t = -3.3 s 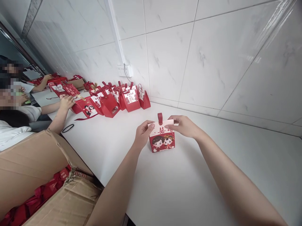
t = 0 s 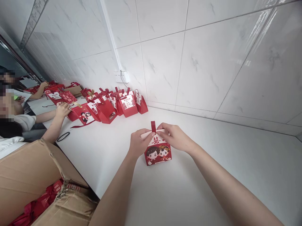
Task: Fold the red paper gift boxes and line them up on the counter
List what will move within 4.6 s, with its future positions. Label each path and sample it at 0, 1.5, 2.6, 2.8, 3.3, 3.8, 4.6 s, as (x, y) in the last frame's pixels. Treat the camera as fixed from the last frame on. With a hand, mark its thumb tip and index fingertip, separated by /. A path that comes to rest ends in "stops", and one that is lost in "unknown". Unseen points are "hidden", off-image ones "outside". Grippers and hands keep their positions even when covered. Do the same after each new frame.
red gift box with cartoon couple: (158, 149) (159, 149) (157, 148) (158, 147) (158, 149) (158, 149) (159, 141)
left hand: (154, 133)/(154, 136) (154, 135)/(153, 138) (155, 135)/(155, 132) (157, 136)/(157, 132) (158, 136)/(159, 136) (159, 137)/(158, 135) (149, 131)/(150, 130)
right hand: (158, 131)/(159, 135) (156, 136)/(161, 140) (163, 132)/(160, 135) (160, 133)/(159, 131) (158, 131)/(159, 131) (158, 132)/(160, 130) (167, 129)/(165, 128)

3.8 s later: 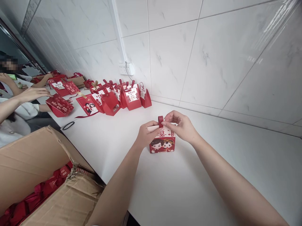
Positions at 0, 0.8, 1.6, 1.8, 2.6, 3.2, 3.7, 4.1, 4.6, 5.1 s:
red gift box with cartoon couple: (162, 140) (164, 133) (162, 121) (162, 122) (162, 129) (160, 133) (160, 135) (161, 139) stops
left hand: (164, 129)/(162, 127) (154, 123)/(155, 122) (153, 121)/(156, 124) (153, 121)/(156, 124) (152, 119)/(155, 119) (149, 118)/(154, 121) (154, 120)/(156, 125) (155, 121)/(155, 127) (158, 122)/(157, 125) (159, 124)/(158, 125)
right hand: (164, 124)/(165, 122) (172, 122)/(170, 121) (173, 121)/(169, 125) (172, 121)/(168, 126) (176, 119)/(170, 123) (171, 118)/(167, 125) (169, 119)/(165, 125) (168, 119)/(165, 127) (161, 124)/(162, 125) (162, 124)/(161, 125)

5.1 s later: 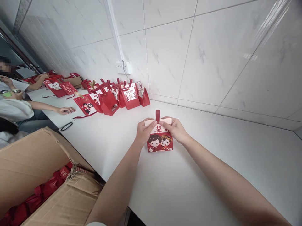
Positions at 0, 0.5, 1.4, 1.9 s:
red gift box with cartoon couple: (159, 136) (161, 128) (162, 129) (161, 117)
left hand: (157, 122)/(156, 123) (156, 125)/(153, 119) (154, 122)/(154, 131) (153, 119)/(153, 126)
right hand: (161, 121)/(159, 123) (165, 126)/(166, 115) (168, 120)/(169, 128) (171, 119)/(169, 122)

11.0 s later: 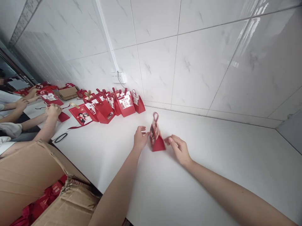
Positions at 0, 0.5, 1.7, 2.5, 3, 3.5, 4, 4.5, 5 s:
red gift box with cartoon couple: (157, 137) (160, 140) (165, 152) (165, 151) (156, 139) (158, 140) (158, 135) (157, 126) (146, 118)
left hand: (150, 130)/(147, 128) (160, 150)/(161, 131) (167, 140)/(165, 137) (166, 138)/(164, 137) (155, 133)/(152, 124) (147, 128)/(149, 128) (159, 142)/(150, 120) (153, 131)/(145, 121) (138, 123)/(149, 122)
right hand: (170, 138)/(168, 145) (167, 140)/(172, 129) (159, 129)/(158, 131) (162, 130)/(162, 132) (160, 127)/(159, 117) (167, 128)/(167, 132) (166, 122)/(164, 129) (169, 139)/(166, 133) (171, 131)/(172, 134)

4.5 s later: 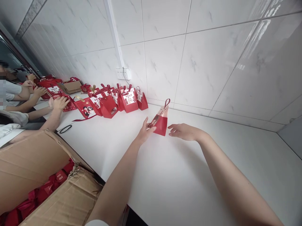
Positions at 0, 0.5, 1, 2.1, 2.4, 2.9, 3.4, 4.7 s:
red gift box with cartoon couple: (159, 122) (150, 114) (155, 115) (136, 115) (157, 127) (161, 134) (151, 140) hidden
left hand: (156, 127)/(147, 117) (142, 118)/(152, 118) (155, 125)/(148, 114) (128, 117)/(142, 114) (147, 129)/(153, 124) (144, 121)/(148, 120) (140, 117)/(146, 118) unknown
right hand: (171, 134)/(168, 130) (174, 127)/(174, 130) (168, 121)/(174, 127) (167, 135)/(166, 141) (174, 131)/(168, 126) (165, 139)/(166, 130) (165, 128)/(162, 121) (155, 136)/(149, 147)

